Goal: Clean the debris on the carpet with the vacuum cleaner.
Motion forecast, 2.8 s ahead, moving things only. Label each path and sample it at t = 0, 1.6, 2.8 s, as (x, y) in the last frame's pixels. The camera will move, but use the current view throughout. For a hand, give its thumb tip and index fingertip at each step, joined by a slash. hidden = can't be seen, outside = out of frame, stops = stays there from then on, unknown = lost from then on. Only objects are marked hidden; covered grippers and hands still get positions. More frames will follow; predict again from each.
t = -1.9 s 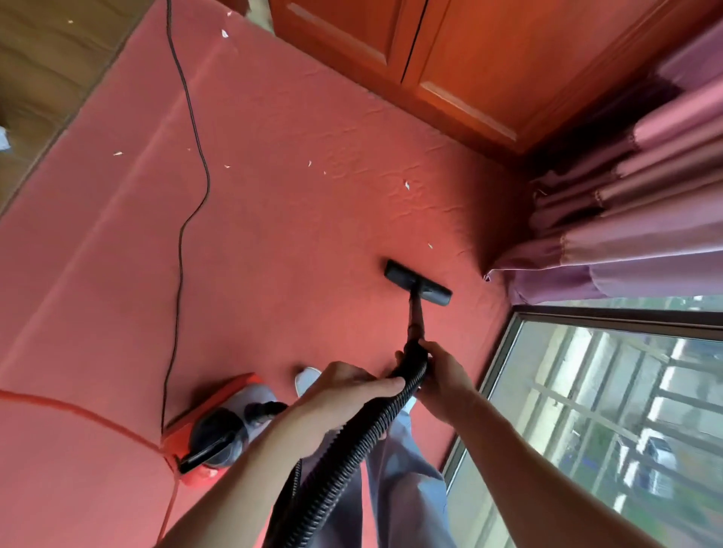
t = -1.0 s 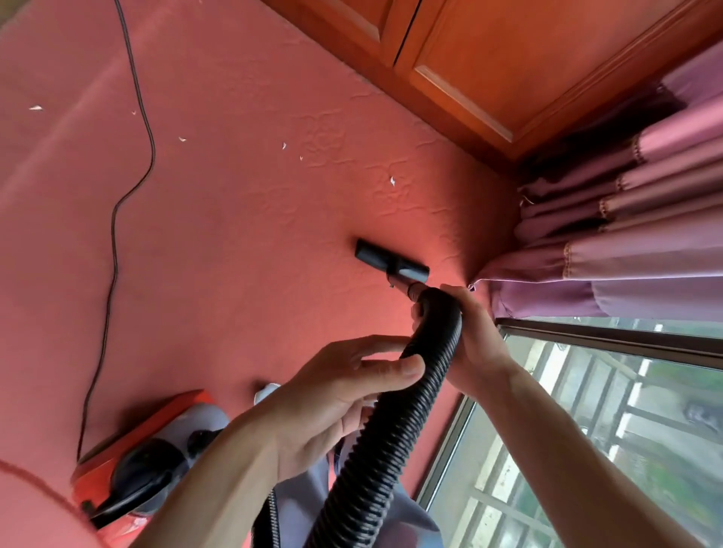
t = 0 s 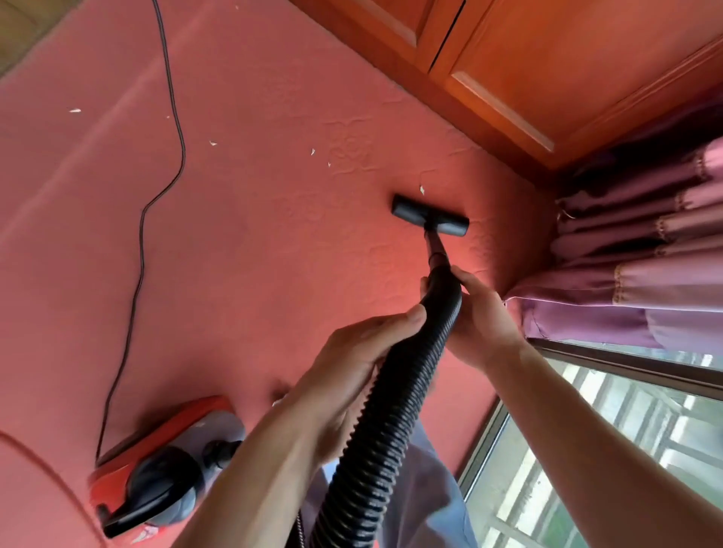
black vacuum hose with wand and floor nozzle: (443, 288) (353, 266) (311, 277)
left hand: (441, 315)/(434, 348) (356, 325)/(382, 335) (310, 359)/(342, 351)
right hand: (444, 267)/(425, 275) (348, 248)/(343, 258) (311, 253)/(310, 266)

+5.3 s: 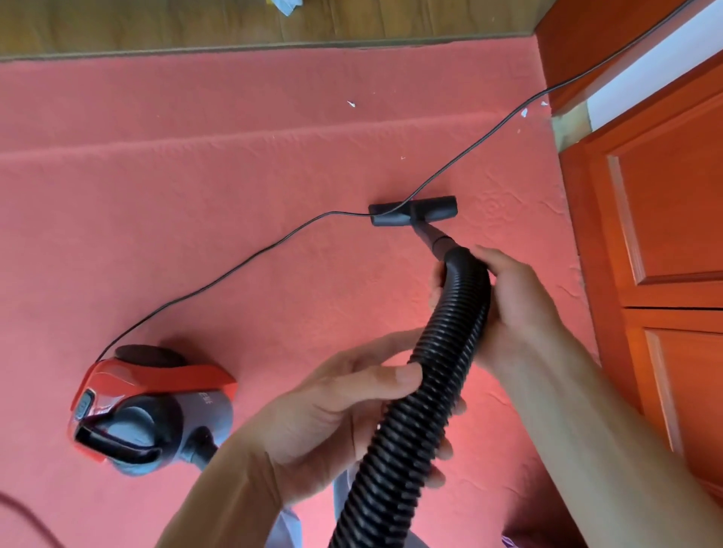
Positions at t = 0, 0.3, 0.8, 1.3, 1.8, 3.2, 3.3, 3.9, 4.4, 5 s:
black vacuum hose with wand and floor nozzle: (465, 271) (449, 274) (438, 271) (455, 279) (401, 364) hidden hidden hidden outside (364, 114)
left hand: (422, 381)/(454, 345) (438, 349)/(454, 347) (424, 344)/(437, 345) (410, 373)/(448, 361) (324, 490)/(360, 467) unknown
right hand: (457, 246)/(441, 256) (445, 246)/(424, 258) (434, 245)/(412, 257) (451, 251)/(437, 263) (407, 313)/(391, 321) unknown

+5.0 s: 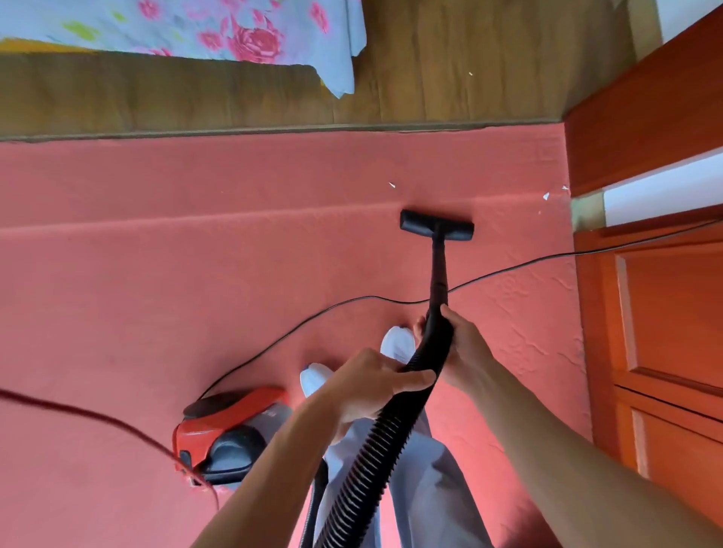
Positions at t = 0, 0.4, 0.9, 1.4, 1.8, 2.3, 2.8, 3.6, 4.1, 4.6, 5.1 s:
black vacuum hose with wand and floor nozzle: (437, 330) (434, 305) (436, 317) (442, 338) (448, 329) (430, 327) (410, 290) (399, 278) (448, 276) (448, 263) (464, 249)
left hand: (431, 378)/(422, 391) (409, 351)/(401, 374) (429, 358)/(419, 377) (423, 381)/(415, 400) (435, 375)/(441, 388) (429, 376)/(432, 379) (402, 345)/(414, 348) (388, 327)/(397, 324) (414, 328)/(426, 311) (434, 304)/(442, 305) (450, 299)/(457, 298)
right hand: (434, 306)/(428, 314) (436, 282)/(428, 292) (438, 297)/(428, 308) (445, 316)/(431, 328) (446, 305)/(436, 313) (426, 306)/(422, 315) (406, 265)/(401, 276) (395, 257)/(387, 268) (451, 255)/(442, 264) (447, 245)/(436, 251) (456, 234)/(447, 242)

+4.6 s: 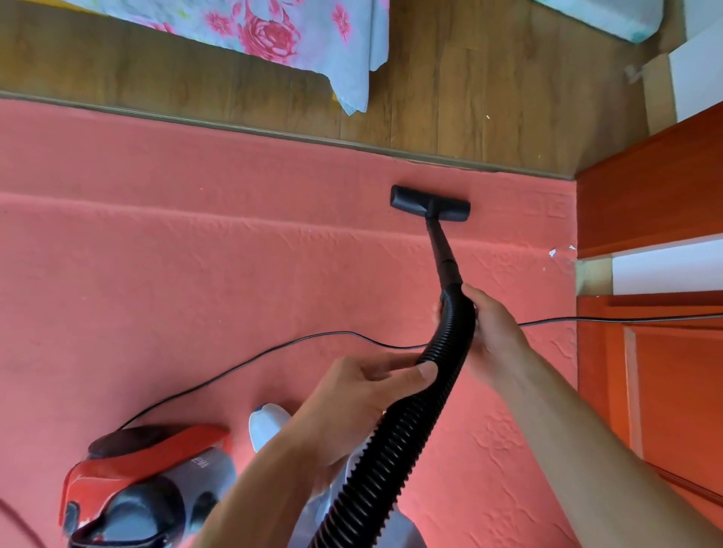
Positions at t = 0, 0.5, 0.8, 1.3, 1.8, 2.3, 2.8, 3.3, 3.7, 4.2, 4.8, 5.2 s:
black vacuum hose with wand and floor nozzle: (458, 310) (484, 294) (466, 273) (478, 270) (498, 269) (488, 263) (470, 280) (348, 353) (208, 487) outside (154, 484) (173, 381)
left hand: (437, 368)/(445, 369) (467, 367)/(473, 365) (472, 338)/(473, 361) (488, 334)/(487, 361) (511, 335)/(512, 359) (496, 324)/(503, 347) (487, 345)/(493, 355) (409, 496)/(426, 464) outside outside outside (119, 547)/(195, 508)
right hand: (454, 285)/(439, 292) (469, 273)/(456, 282) (451, 247)/(440, 257) (458, 246)/(451, 258) (468, 245)/(463, 256) (465, 236)/(455, 249) (456, 250)/(441, 265) (330, 316)/(333, 340) (205, 425)/(215, 447) (208, 521)/(225, 534) (161, 400)/(177, 417) (180, 325)/(191, 333)

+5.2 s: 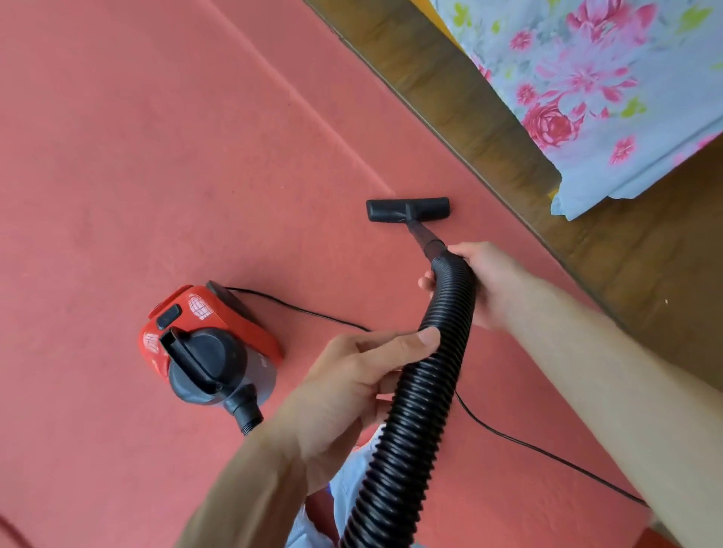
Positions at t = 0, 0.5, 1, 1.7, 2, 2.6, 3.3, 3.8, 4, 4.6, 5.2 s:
black vacuum hose with wand and floor nozzle: (453, 277) (489, 222) (469, 204) (399, 175) (377, 188) (405, 198) (394, 200) (405, 199) (407, 195) (425, 199) (614, 357)
left hand: (445, 341)/(453, 366) (488, 263)/(495, 299) (476, 243)/(484, 262) (365, 160)/(377, 218) (361, 196)/(364, 232) (386, 200)/(393, 237) (382, 217)/(379, 239) (406, 209)/(401, 246) (406, 216)/(407, 250) (420, 212)/(423, 246) (592, 354)/(578, 363)
right hand: (441, 249)/(428, 261) (470, 208)/(454, 223) (457, 198)/(439, 213) (408, 183)/(393, 189) (390, 189)/(368, 198) (403, 196)/(399, 208) (394, 195)/(386, 217) (408, 197)/(389, 207) (412, 192)/(393, 202) (425, 192)/(408, 198) (579, 352)/(564, 342)

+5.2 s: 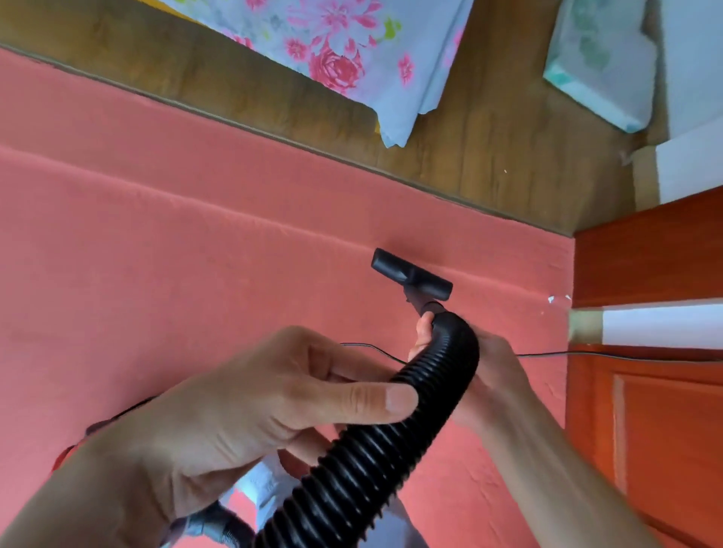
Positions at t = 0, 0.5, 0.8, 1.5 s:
black vacuum hose with wand and floor nozzle: (453, 337) (577, 376) (566, 376) (595, 355)
left hand: (406, 415)/(410, 407) (602, 404)/(583, 408) (591, 397)/(582, 400) (616, 380)/(618, 381)
right hand: (439, 321)/(427, 312) (547, 366)/(537, 363) (551, 373)/(527, 373) (584, 351)/(568, 352)

